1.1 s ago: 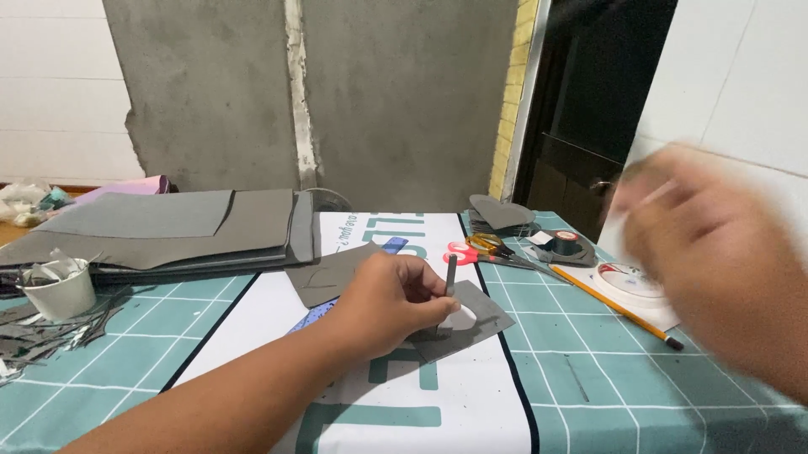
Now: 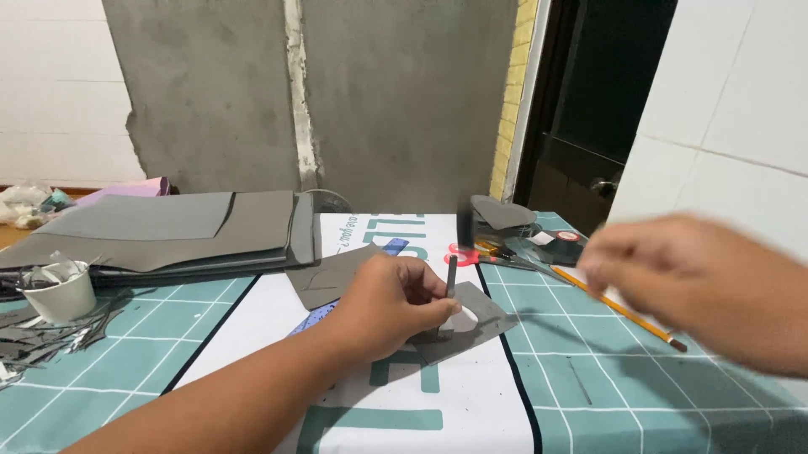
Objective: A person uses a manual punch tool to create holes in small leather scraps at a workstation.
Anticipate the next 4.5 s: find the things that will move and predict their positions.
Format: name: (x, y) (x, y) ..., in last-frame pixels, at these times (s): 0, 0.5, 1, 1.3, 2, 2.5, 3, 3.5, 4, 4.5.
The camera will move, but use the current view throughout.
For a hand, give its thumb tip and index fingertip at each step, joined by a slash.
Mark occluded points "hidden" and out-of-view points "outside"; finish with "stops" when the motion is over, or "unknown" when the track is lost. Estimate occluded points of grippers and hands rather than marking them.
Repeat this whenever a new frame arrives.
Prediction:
small black hammer: (518, 245) (536, 165) (520, 202) (521, 192) (554, 120) (510, 249) (601, 79) (515, 250) (625, 101) (537, 173)
right hand: (602, 254)/(595, 289) (598, 249)/(591, 284) (603, 221)/(601, 263) (603, 214)/(607, 258) (623, 190)/(612, 234) (583, 274)/(605, 302) (643, 194)/(619, 235) (590, 265)/(590, 310) (612, 237)/(593, 259) (650, 213)/(638, 243)

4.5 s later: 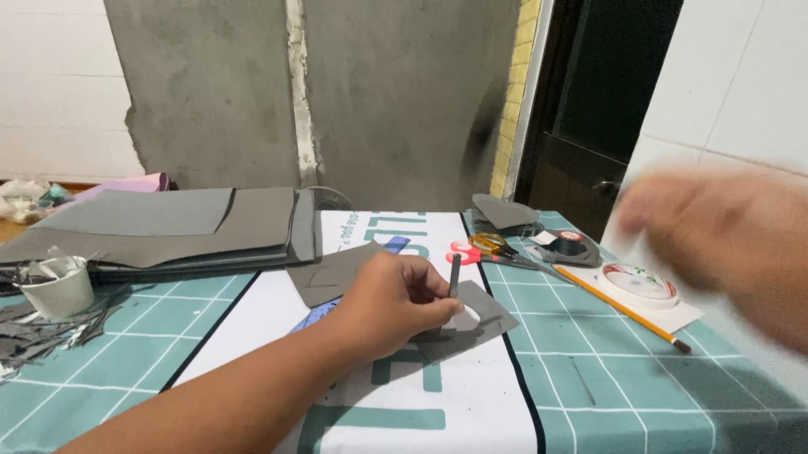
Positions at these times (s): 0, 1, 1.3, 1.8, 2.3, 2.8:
small black hammer: (540, 166) (525, 204) (542, 164) (518, 221) (668, 81) (516, 247)
right hand: (656, 207)/(642, 238) (605, 225)/(606, 276) (628, 209)/(622, 255) (597, 259)/(618, 301) (671, 168)/(652, 220) (594, 255)/(596, 300)

